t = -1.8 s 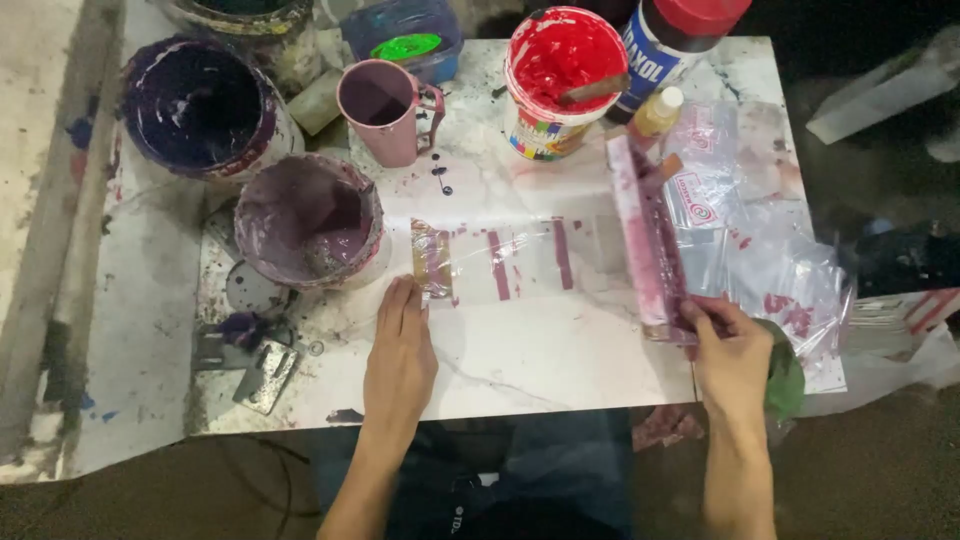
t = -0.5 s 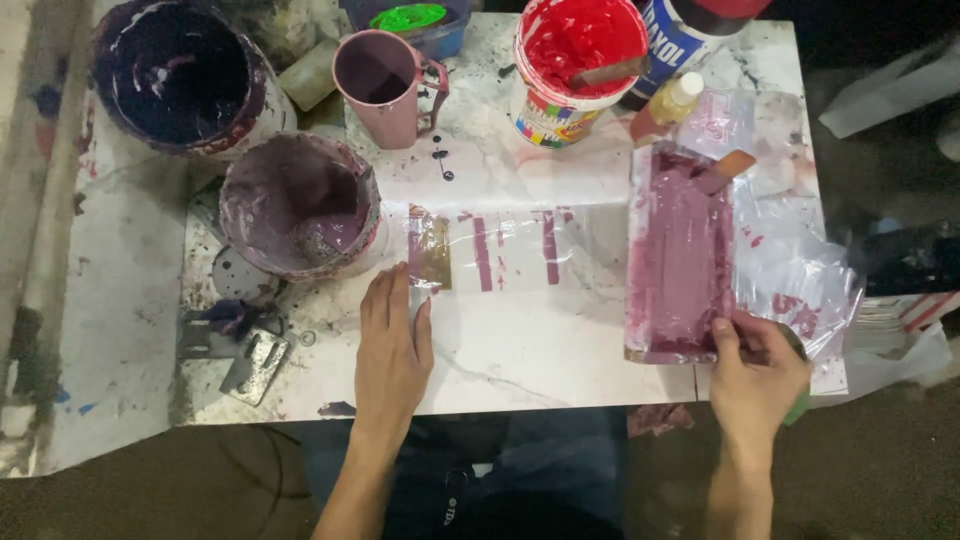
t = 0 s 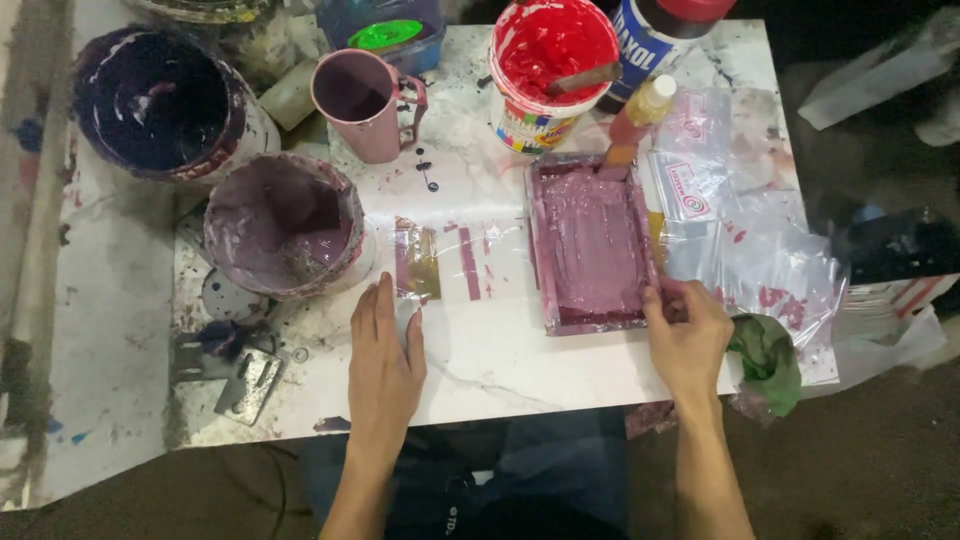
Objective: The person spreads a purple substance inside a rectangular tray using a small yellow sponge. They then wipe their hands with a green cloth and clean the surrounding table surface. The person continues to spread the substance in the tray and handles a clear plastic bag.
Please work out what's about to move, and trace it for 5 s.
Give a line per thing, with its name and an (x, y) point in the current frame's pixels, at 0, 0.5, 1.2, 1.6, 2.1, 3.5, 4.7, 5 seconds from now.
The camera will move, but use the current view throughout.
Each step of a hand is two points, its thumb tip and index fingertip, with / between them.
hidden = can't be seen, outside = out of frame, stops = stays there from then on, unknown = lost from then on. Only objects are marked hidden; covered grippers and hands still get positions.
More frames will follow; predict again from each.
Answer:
small yellow-orange squeegee: (618, 159) (618, 159) (618, 159) (616, 156) (603, 191) (592, 210) (597, 226) (603, 207)
left hand: (416, 319)/(390, 278) (415, 316)/(390, 277) (415, 316)/(393, 278) (574, 349)/(571, 332) (567, 350)/(574, 325) (565, 342)/(572, 332) stops
right hand: (648, 289)/(656, 288) (644, 288)/(654, 286) (678, 264)/(698, 239) (630, 167)/(619, 135) (606, 200)/(602, 187) (599, 223)/(599, 221) (619, 251)/(608, 246) (615, 218)/(626, 220)

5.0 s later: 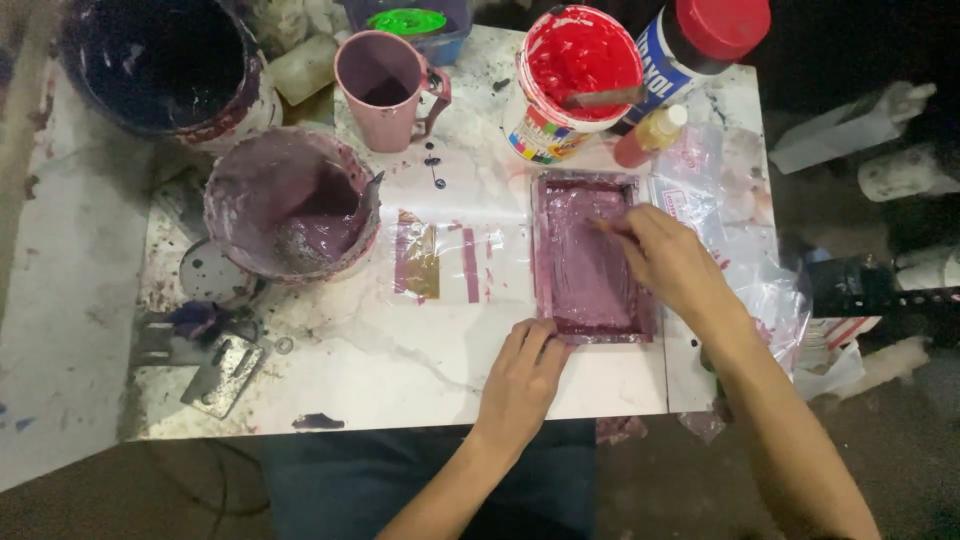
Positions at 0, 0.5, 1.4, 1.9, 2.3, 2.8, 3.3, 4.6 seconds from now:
small yellow-orange squeegee: (603, 225) (614, 268) (587, 276) (592, 275) (607, 239) (595, 228) (607, 228) (719, 202)
left hand: (560, 350)/(565, 344) (562, 349)/(564, 345) (566, 348)/(563, 345) (569, 345)/(564, 346) (569, 346)/(565, 347) (568, 347)/(563, 348) (569, 350)/(560, 358) (557, 368)/(543, 339)
right hand: (615, 238)/(626, 241) (622, 280)/(623, 271) (618, 310)/(593, 291) (619, 306)/(604, 299) (630, 258)/(625, 263) (601, 243)/(605, 242) (613, 240)/(618, 240) (665, 285)/(662, 264)

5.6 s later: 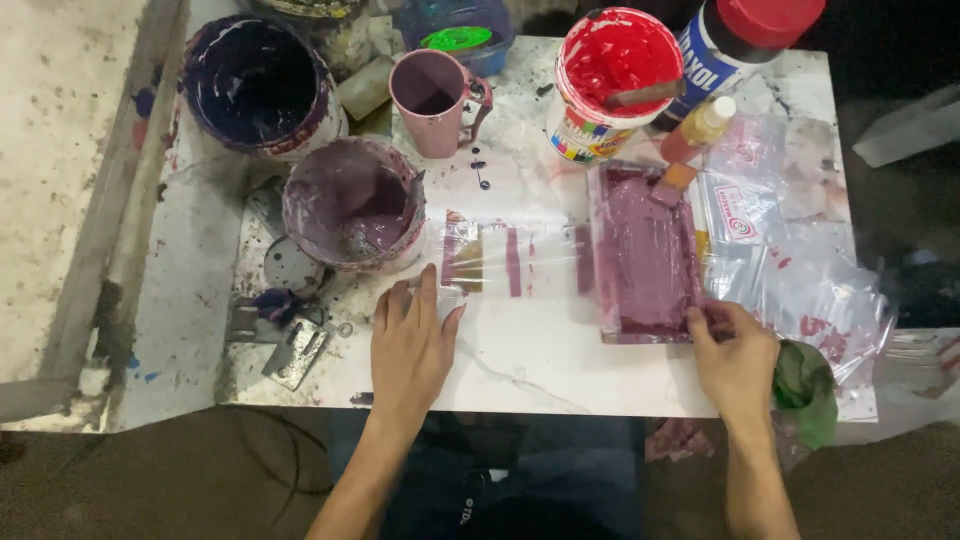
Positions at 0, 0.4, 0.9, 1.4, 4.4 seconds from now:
rectangular tray-like printing frame with purple ink: (646, 253) (738, 262) (737, 290) (693, 262) (626, 275)
left hand: (459, 308)/(429, 270) (451, 310)/(426, 271) (427, 276)/(428, 269) (432, 279)/(430, 274) (404, 438)/(406, 385)
right hand: (686, 313)/(697, 306) (772, 349)/(761, 332) (756, 338)/(757, 331) (742, 324)/(742, 316) (695, 336)/(723, 314)

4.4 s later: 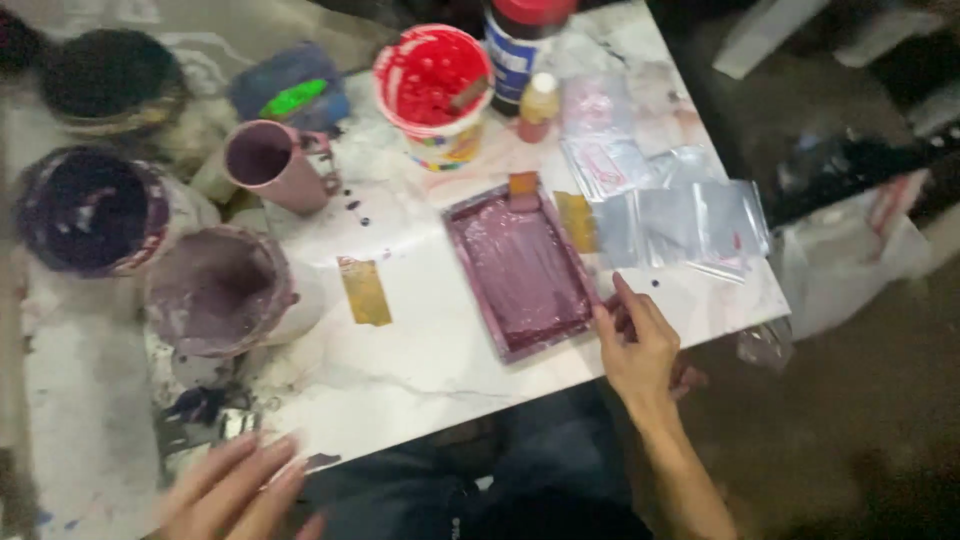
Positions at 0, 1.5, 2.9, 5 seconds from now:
rectangular tray-like printing frame with purple ink: (521, 270) (538, 262) (510, 313) (469, 368)
left hand: (320, 511)/(302, 462) (317, 403)/(322, 377) (436, 400)/(413, 356) unknown
right hand: (599, 306)/(616, 277) (595, 289)/(606, 266) (608, 283)/(621, 258) (517, 368)/(508, 349)

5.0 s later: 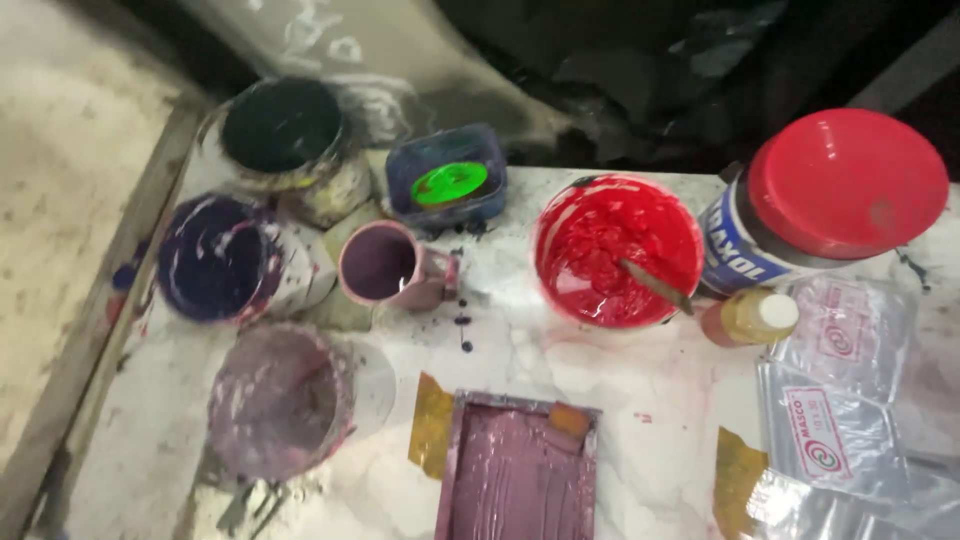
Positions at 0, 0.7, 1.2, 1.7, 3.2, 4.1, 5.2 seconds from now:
rectangular tray-like printing frame with purple ink: (519, 488) (533, 464) outside stops

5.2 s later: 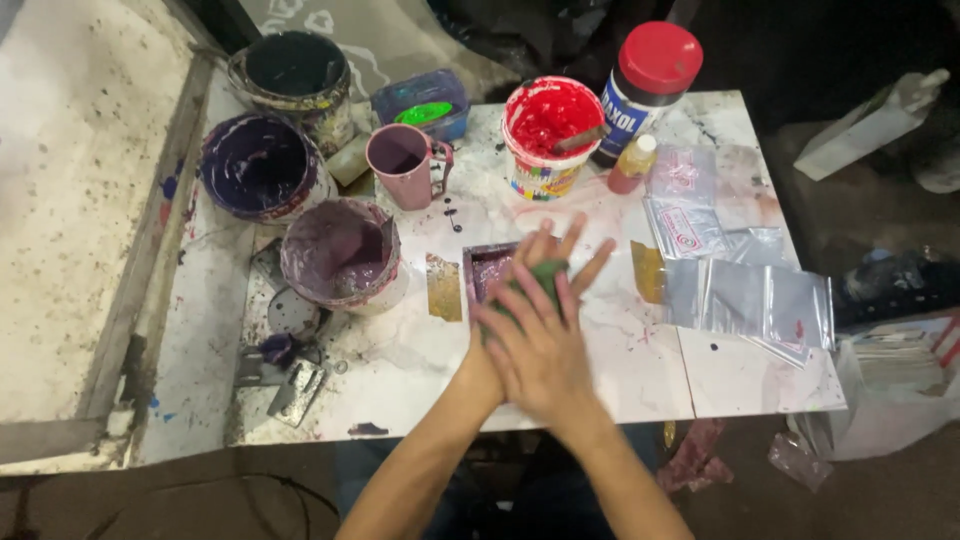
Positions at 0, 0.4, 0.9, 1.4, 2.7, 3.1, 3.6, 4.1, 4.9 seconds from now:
green cloth: (540, 285) (582, 261) (543, 331) (584, 303) (502, 299) (530, 312) (491, 302) (497, 364) (490, 371)
left hand: (580, 290)/(611, 250) (566, 323)/(582, 260) (570, 309)/(515, 223) (413, 284)/(499, 229) (530, 271)/(465, 274) (538, 327)/(518, 273) (478, 319)/(489, 276) (452, 331)/(461, 277) (483, 348)/(512, 328)
right hand: (487, 344)/(474, 306) (598, 240)/(578, 244) (501, 327)/(541, 315) (586, 272)/(607, 258) (664, 298)/(582, 204) (604, 309)/(557, 185) (539, 399)/(506, 300) (519, 420)/(507, 315) outside/(424, 396)

